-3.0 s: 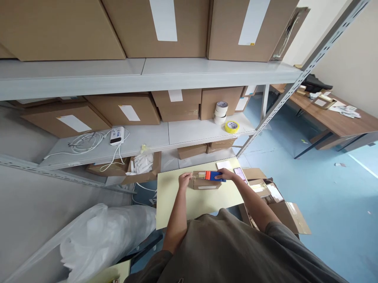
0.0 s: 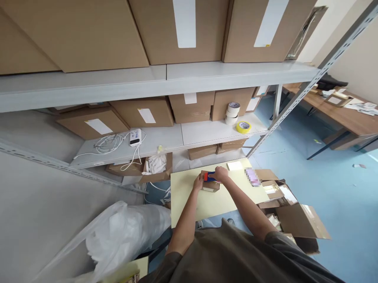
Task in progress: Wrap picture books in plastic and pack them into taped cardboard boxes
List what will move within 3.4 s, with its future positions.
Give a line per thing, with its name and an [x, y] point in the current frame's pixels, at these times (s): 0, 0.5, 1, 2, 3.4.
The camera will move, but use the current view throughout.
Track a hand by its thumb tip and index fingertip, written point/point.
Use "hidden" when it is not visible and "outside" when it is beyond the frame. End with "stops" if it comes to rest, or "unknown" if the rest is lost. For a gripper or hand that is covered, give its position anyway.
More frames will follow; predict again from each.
small cardboard box: [210, 183] [222, 181] [211, 178] [228, 184] [214, 182]
orange and blue tape dispenser: [211, 176] [239, 177] [231, 178] [236, 180] hidden
left hand: [203, 172]/[205, 175] [217, 172]/[218, 174] [201, 171]/[201, 173] [221, 176]/[218, 175] [208, 171]/[207, 171]
right hand: [209, 176]/[215, 173] [236, 177]/[243, 177] [228, 177]/[235, 180] [235, 180]/[241, 180] unknown

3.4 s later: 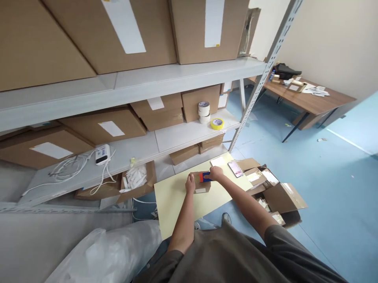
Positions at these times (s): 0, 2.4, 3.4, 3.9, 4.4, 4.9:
white adhesive label: hidden hidden [216, 162] [218, 159] [227, 157] [227, 157]
left hand: [191, 174]/[191, 173] [200, 169]/[197, 163] [211, 164]/[211, 166] [220, 162]/[219, 162] [221, 158]/[221, 156] [224, 157]/[222, 158]

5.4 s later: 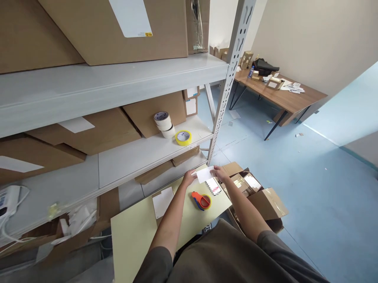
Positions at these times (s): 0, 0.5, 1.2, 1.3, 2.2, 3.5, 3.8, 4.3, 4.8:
white adhesive label: [204, 174] [176, 197] [150, 206] [151, 206] [172, 207] [182, 189] [176, 193] [154, 210] [102, 234]
label backing paper: hidden hidden hidden hidden hidden hidden hidden [169, 204] [136, 216]
left hand: [199, 175]/[197, 171] [176, 205]/[175, 205] [153, 216]/[156, 211] [155, 216]/[157, 211] [172, 212]/[173, 208] [173, 199]/[176, 198] [173, 203]/[175, 201] [143, 211]/[147, 209] [89, 248]/[100, 240]
right hand: [209, 171]/[210, 171] [175, 192]/[174, 185] [164, 219]/[166, 219] [164, 218]/[166, 219] [170, 212]/[171, 214] [181, 199]/[182, 202] [179, 201]/[181, 202] [173, 202]/[177, 203] [134, 218]/[142, 212]

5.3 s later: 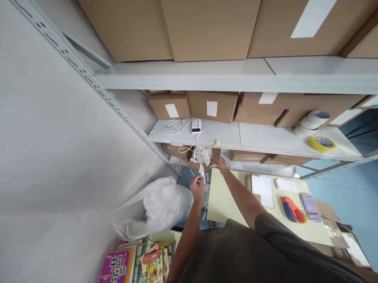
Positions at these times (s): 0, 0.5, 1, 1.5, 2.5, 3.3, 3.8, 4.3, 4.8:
small cardboard box: [261, 190] [261, 190] [261, 190] [261, 190] [255, 187] [241, 180] [282, 186] [347, 251] [333, 252]
white adhesive label: [201, 171] [237, 175] [257, 189] [256, 189] [258, 184] hidden hidden hidden hidden
left hand: [202, 177]/[203, 177] [238, 190]/[236, 185] [250, 193]/[247, 192] [251, 195]/[249, 195] [256, 192]/[256, 186] unknown
right hand: [215, 157]/[216, 158] [239, 182]/[241, 186] [260, 196]/[260, 196] [261, 198]/[263, 196] [260, 204]/[257, 195] [250, 190]/[247, 188] [303, 209]/[304, 202] outside outside

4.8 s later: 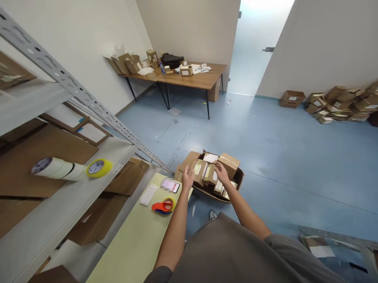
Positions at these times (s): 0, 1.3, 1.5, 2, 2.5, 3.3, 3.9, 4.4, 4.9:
orange and blue tape dispenser: [164, 207] [164, 207] [163, 209] [173, 203] [144, 210] [81, 266] [86, 253] [73, 214] [69, 213]
left hand: [193, 169]/[189, 165] [129, 238]/[124, 233] [146, 232]/[142, 227] [157, 238]/[154, 233] [117, 246]/[115, 238] outside outside outside outside
right hand: [214, 168]/[216, 161] [148, 215]/[145, 207] [160, 212]/[159, 206] [172, 212]/[173, 206] [147, 219]/[144, 217] [82, 279]/[69, 274] [85, 265]/[75, 260] [80, 219]/[70, 217] [76, 214]/[62, 213]

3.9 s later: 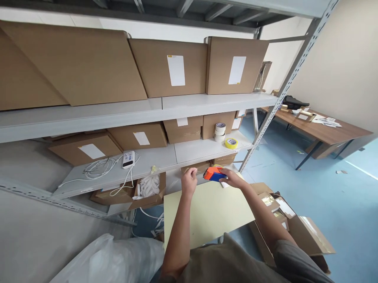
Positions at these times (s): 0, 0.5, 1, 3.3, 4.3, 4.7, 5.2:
orange and blue tape dispenser: [215, 174] [212, 151] [206, 148] hidden [210, 149] stops
small yellow and teal picture book: hidden hidden hidden outside [119, 280] [189, 193] [204, 177]
left hand: [195, 169]/[197, 170] [197, 168]/[185, 160] [197, 173]/[191, 167] outside outside [185, 202]/[180, 195] [207, 186]/[205, 180]
right hand: [219, 179]/[215, 172] [216, 156]/[213, 151] [209, 152]/[206, 147] unknown

